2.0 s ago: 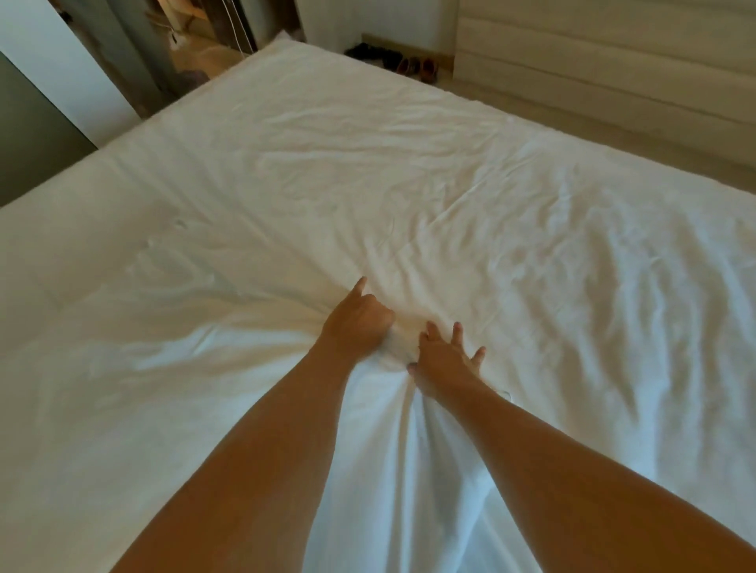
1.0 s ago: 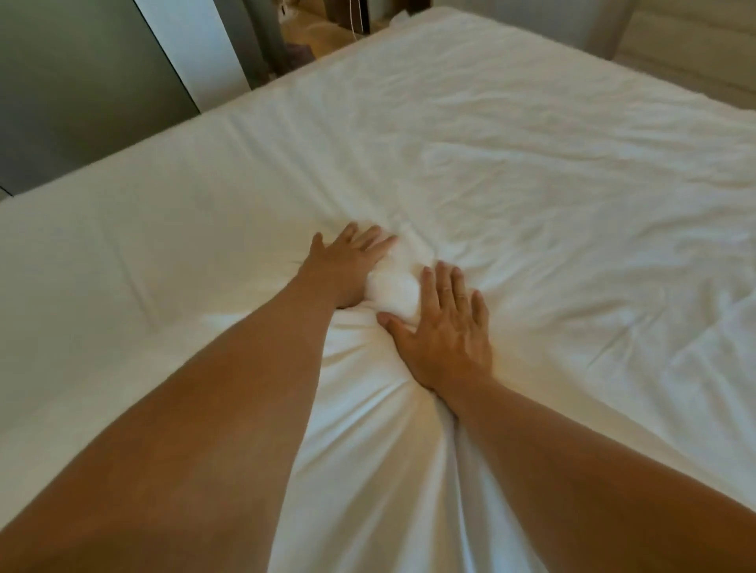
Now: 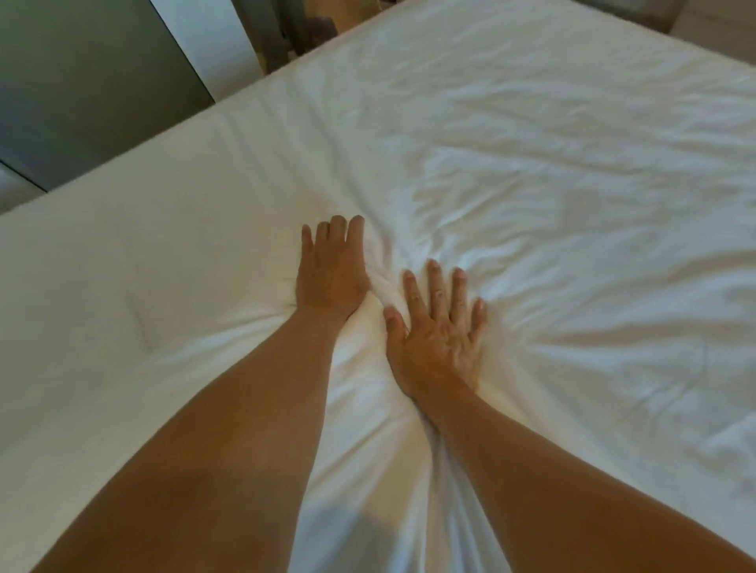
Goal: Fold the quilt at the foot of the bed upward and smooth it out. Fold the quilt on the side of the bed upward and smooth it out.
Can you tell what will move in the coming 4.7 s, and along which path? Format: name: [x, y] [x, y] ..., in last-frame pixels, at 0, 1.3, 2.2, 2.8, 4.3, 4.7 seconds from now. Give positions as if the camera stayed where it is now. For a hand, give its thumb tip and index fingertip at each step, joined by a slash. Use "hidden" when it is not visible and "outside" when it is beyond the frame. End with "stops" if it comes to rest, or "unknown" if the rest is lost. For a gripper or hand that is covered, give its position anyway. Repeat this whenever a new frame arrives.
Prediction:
white quilt: [354, 455] [345, 418] [357, 413] [260, 562] outside outside
left hand: [346, 254]/[353, 224] [310, 267]/[269, 220] [309, 270]/[283, 237] [124, 519]/[78, 477] outside/[26, 510] outside
right hand: [394, 309]/[414, 271] [334, 228]/[320, 241] [342, 237]/[332, 219] [309, 319]/[315, 274] [64, 529]/[97, 435] [186, 388]/[218, 320]

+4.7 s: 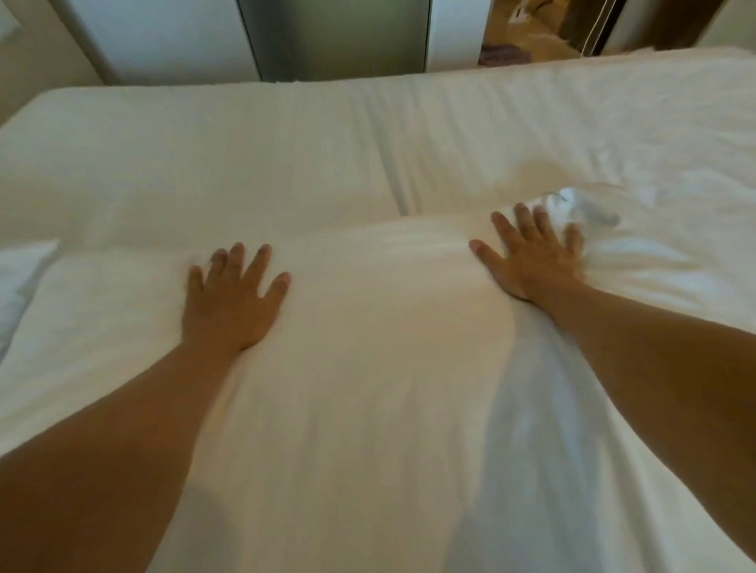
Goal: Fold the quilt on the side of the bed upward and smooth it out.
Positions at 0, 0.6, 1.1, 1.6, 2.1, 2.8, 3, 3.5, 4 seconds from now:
white quilt: [378, 437] [381, 506] outside outside outside outside outside outside [213, 484]
white pillow: [18, 281] [18, 281] [18, 281] [18, 281] [18, 281] [18, 281] [18, 281] outside outside
left hand: [284, 280]/[266, 248] [329, 348]/[315, 303] [430, 460]/[411, 390] outside/[446, 499] outside outside outside outside outside
right hand: [475, 245]/[498, 215] [510, 332]/[517, 289] [467, 437]/[477, 369] outside/[519, 493] outside/[597, 546] outside outside outside outside

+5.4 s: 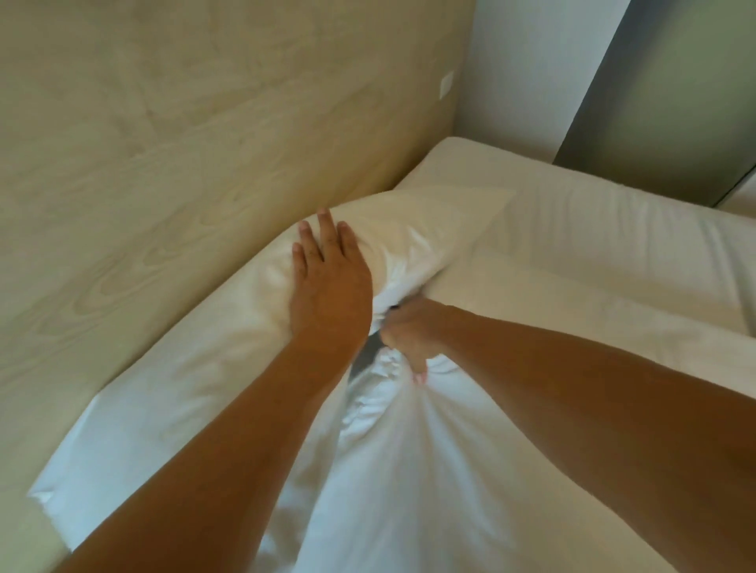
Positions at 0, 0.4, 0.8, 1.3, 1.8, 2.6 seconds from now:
white quilt: [520, 449] [540, 408] [607, 404] [692, 400] stops
white pillow: [266, 337] [293, 326] [403, 332] [482, 368] [418, 351] [460, 360]
left hand: [347, 275]/[337, 215] [370, 288]/[355, 225] [538, 363]/[529, 309] [514, 259]/[508, 216] [446, 286]/[448, 248] [410, 300]/[399, 256]
right hand: [422, 383]/[413, 353] [360, 367]/[373, 315] unknown

